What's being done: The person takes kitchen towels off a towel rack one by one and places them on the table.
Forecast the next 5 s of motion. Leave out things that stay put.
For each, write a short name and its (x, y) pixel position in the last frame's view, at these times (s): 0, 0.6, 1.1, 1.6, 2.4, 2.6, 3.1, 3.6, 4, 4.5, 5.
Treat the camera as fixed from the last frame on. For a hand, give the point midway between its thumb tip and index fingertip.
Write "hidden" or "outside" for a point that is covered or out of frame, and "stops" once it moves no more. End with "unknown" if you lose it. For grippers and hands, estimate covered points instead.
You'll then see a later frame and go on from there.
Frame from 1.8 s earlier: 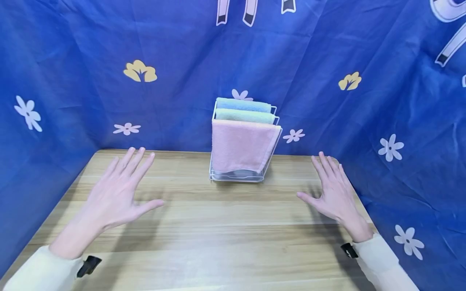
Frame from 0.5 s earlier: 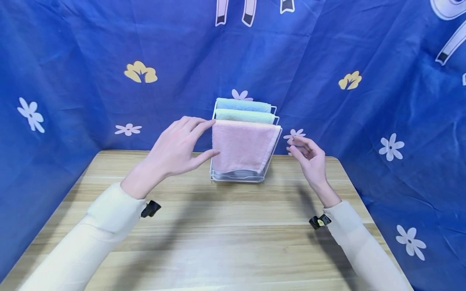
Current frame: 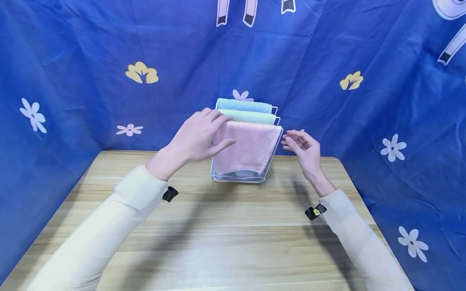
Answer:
pink towel: (243, 148) (243, 148) (243, 148) (243, 148) (242, 147) (243, 146) (240, 139) (239, 134) (235, 127) (227, 123) (211, 115)
left hand: (221, 129) (234, 128) (237, 126) (237, 127) (235, 127) (235, 126) (231, 117) (227, 110) (222, 103) (210, 94) (190, 82)

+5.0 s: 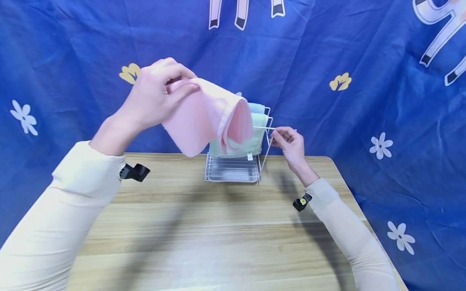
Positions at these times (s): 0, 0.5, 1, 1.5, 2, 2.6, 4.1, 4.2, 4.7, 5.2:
pink towel: (204, 116) (177, 128) (157, 149) (148, 173) (145, 193) (130, 212) (124, 221) (125, 218) (131, 215) (133, 214)
left hand: (184, 83) (153, 98) (134, 124) (128, 153) (125, 173) (107, 196) (112, 200) (114, 196) (123, 191) (129, 190)

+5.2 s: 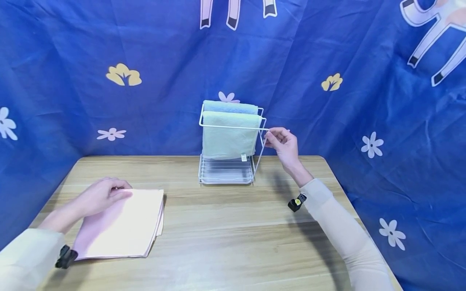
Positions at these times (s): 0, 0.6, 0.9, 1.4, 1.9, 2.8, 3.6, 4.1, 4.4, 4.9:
left hand: (118, 195) (123, 193) (122, 195) (127, 183) (148, 156) (197, 119) (218, 113) (224, 116) stops

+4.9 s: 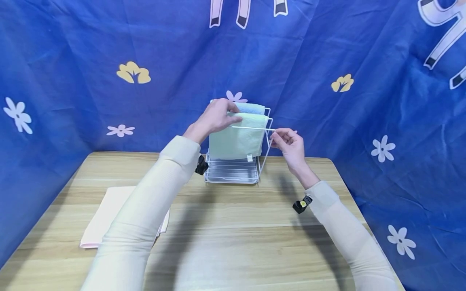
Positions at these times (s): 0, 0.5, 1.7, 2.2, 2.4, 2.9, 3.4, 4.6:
light green towel: (237, 136) (236, 136) (237, 127) (236, 122) (237, 119) (237, 113) (235, 106) (222, 110)
left hand: (229, 116) (229, 115) (226, 104) (222, 99) (222, 97) (220, 91) (217, 83) (192, 86)

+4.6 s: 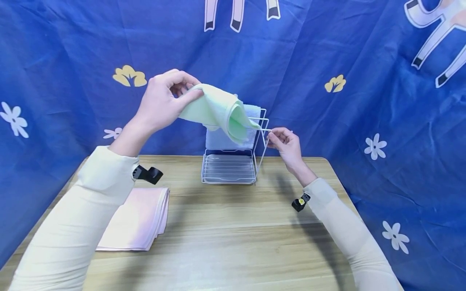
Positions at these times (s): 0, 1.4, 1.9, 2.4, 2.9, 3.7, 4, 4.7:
light green towel: (218, 112) (199, 132) (183, 152) (186, 172) (189, 192) (194, 221) (195, 230) (197, 230)
left hand: (189, 88) (167, 104) (162, 121) (167, 152) (173, 175) (180, 207) (182, 218) (190, 206)

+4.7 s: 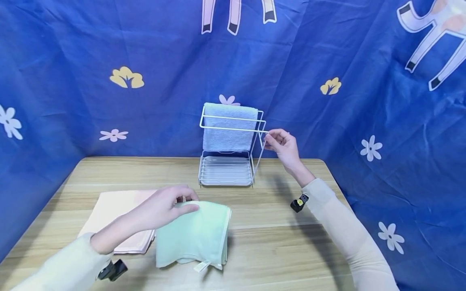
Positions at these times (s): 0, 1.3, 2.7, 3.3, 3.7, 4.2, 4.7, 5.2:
light green towel: (194, 233) (193, 224) stops
left hand: (186, 209) (188, 196) (187, 194) (182, 170) (181, 142) (181, 118) (194, 104) (206, 101)

